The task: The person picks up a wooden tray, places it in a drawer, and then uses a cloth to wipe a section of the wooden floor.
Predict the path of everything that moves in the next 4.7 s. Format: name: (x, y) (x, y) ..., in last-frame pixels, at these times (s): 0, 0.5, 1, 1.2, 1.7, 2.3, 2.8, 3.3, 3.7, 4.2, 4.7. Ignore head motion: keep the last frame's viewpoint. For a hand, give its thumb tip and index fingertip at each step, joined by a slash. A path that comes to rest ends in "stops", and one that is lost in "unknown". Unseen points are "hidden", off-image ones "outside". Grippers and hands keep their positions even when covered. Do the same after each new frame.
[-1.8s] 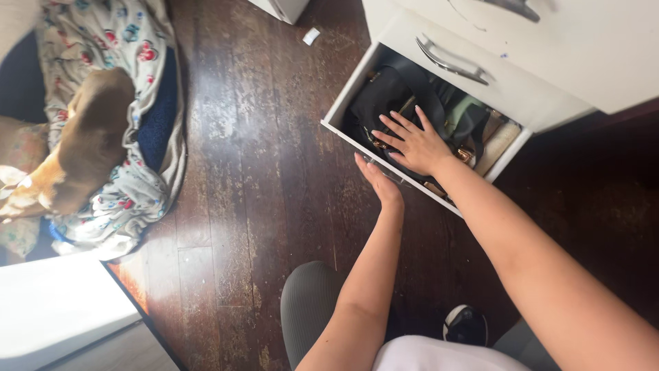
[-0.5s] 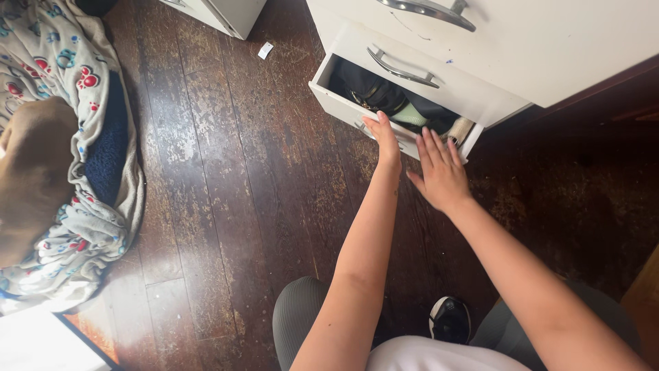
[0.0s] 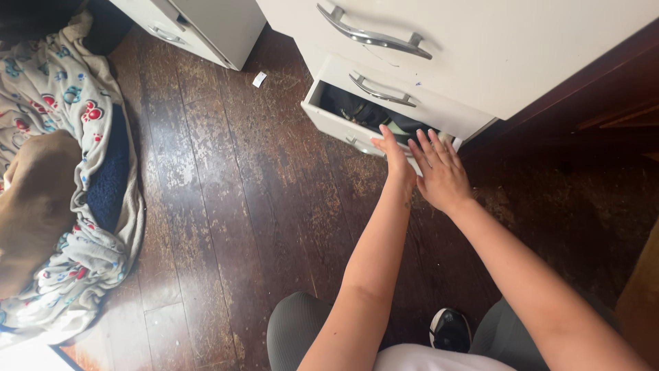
white drawer with metal handle: (373, 124) (384, 120) (383, 121) (385, 123) (393, 115) (467, 59) (467, 59) (467, 59) hidden hidden hidden
left hand: (380, 128)/(374, 142) (386, 131)/(380, 126) (392, 129)/(381, 126) (390, 123)/(407, 122) (388, 109)/(400, 116) (431, 177)/(422, 151) unknown
right hand: (417, 172)/(412, 141) (422, 165)/(415, 135) (405, 156)/(403, 121) (423, 170)/(422, 134) (439, 178)/(438, 144) (443, 212)/(460, 159) outside unknown

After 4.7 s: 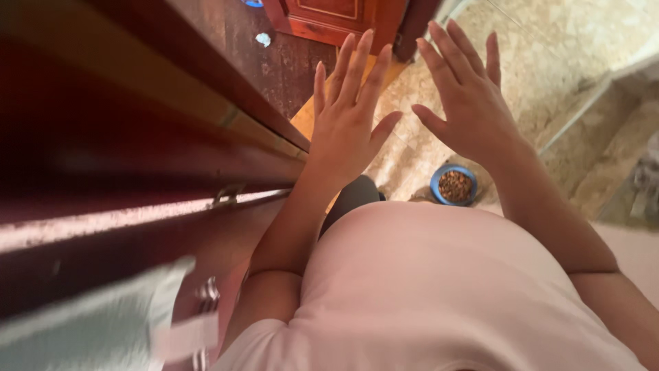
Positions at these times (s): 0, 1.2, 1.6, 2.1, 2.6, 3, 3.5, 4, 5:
left hand: (399, 113)/(386, 46) outside outside outside outside outside outside outside outside
right hand: (413, 109)/(422, 43) outside outside outside outside outside outside outside outside

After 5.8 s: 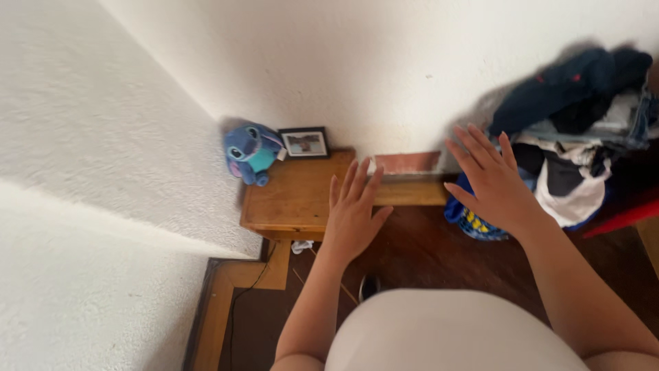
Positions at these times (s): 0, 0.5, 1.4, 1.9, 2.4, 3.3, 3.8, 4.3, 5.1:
laundry basket heaped with clothes: (566, 139) (566, 139) (566, 139) (566, 139) (566, 139) (581, 130) (561, 155) (591, 143) (577, 149)
left hand: (389, 207)/(379, 166) (363, 144)/(354, 109) (438, 115)/(441, 77) (531, 121)/(557, 77) (594, 100)/(620, 57) (626, 92)/(632, 61) (606, 160)/(627, 139) (598, 149)/(629, 126) (614, 144)/(642, 137)
right hand: (446, 185)/(448, 140) (399, 127)/(396, 92) (472, 127)/(481, 86) (567, 160)/(600, 128) (621, 154)/outside (592, 131)/(646, 131) (551, 190)/(580, 191) (585, 131)/(646, 120) (566, 135)/(622, 128)

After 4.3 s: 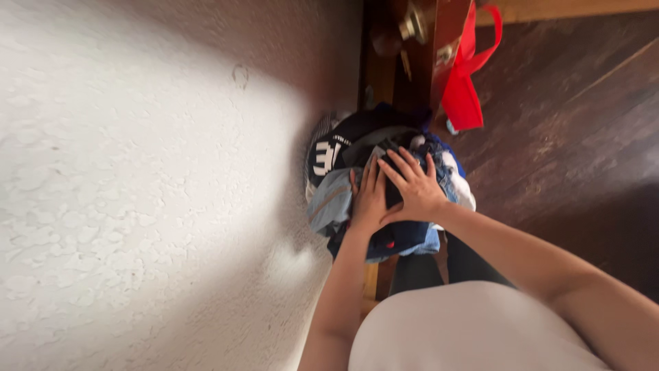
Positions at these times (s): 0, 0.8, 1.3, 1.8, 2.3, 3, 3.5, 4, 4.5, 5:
laundry basket heaped with clothes: (387, 183) (385, 191) (385, 191) (390, 192) (430, 187) (433, 188) (460, 181) (539, 138) (538, 132) (552, 125)
carved red-brown wooden door: (445, 52) (445, 52) (445, 52) (445, 52) (445, 52) (445, 52) (445, 52) (445, 52) (445, 52) outside
left hand: (403, 200)/(380, 163) (395, 169)/(390, 140) (395, 165)/(392, 139) (405, 164)/(402, 138) (444, 162)/(435, 135) (420, 227)/(429, 182) (456, 214)/(456, 171) (546, 174)/(541, 125) (574, 149)/(564, 104) (486, 82)/(484, 47)
right hand: (385, 224)/(381, 161) (381, 226)/(381, 169) (386, 224)/(390, 169) (398, 225)/(401, 169) (441, 228)/(444, 176) (421, 232)/(459, 186) (456, 220)/(492, 176) (525, 198)/(574, 126) (552, 180)/(594, 103) (584, 171)/(617, 93)

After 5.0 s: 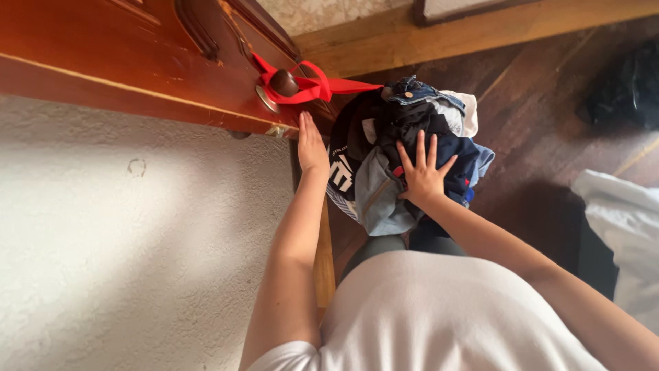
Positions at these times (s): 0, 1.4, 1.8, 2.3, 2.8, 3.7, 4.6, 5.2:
laundry basket heaped with clothes: (406, 157) (400, 83) (400, 77) (401, 58) (382, 40) (361, 45) outside outside
carved red-brown wooden door: (154, 62) (143, 105) stops
left hand: (320, 143)/(312, 119) (409, 127)/(372, 89) (409, 123)/(372, 86) (398, 114)/(363, 77) (344, 86)/(344, 47) (353, 102)/(345, 48) (339, 29)/outside (335, 8)/outside
right hand: (400, 199)/(399, 144) (415, 119)/(394, 66) (418, 113)/(396, 61) (410, 99)/(384, 54) (385, 91)/(375, 45) (367, 89)/(356, 32) (350, 8)/outside outside

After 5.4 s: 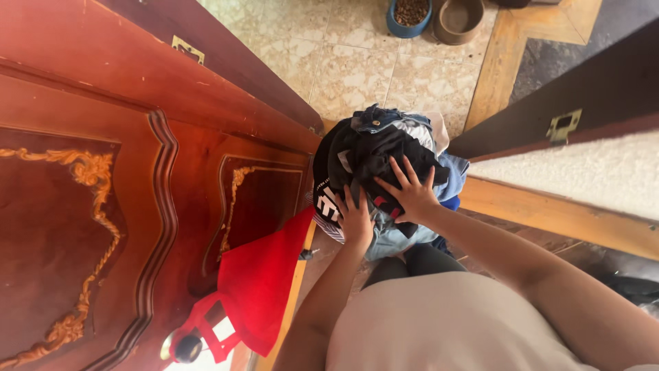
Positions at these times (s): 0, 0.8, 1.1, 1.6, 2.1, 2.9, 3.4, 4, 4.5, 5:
laundry basket heaped with clothes: (387, 180) (375, 57) (365, 7) (360, 1) outside outside outside outside outside outside
left hand: (375, 222)/(362, 184) (359, 89)/(354, 65) (350, 47)/(344, 19) (346, 42)/(343, 23) (353, 40)/(345, 24) (303, 2)/outside outside outside outside outside
right hand: (397, 224)/(375, 178) (387, 101)/(362, 53) (376, 56)/(353, 7) (374, 41)/outside outside outside outside outside outside outside

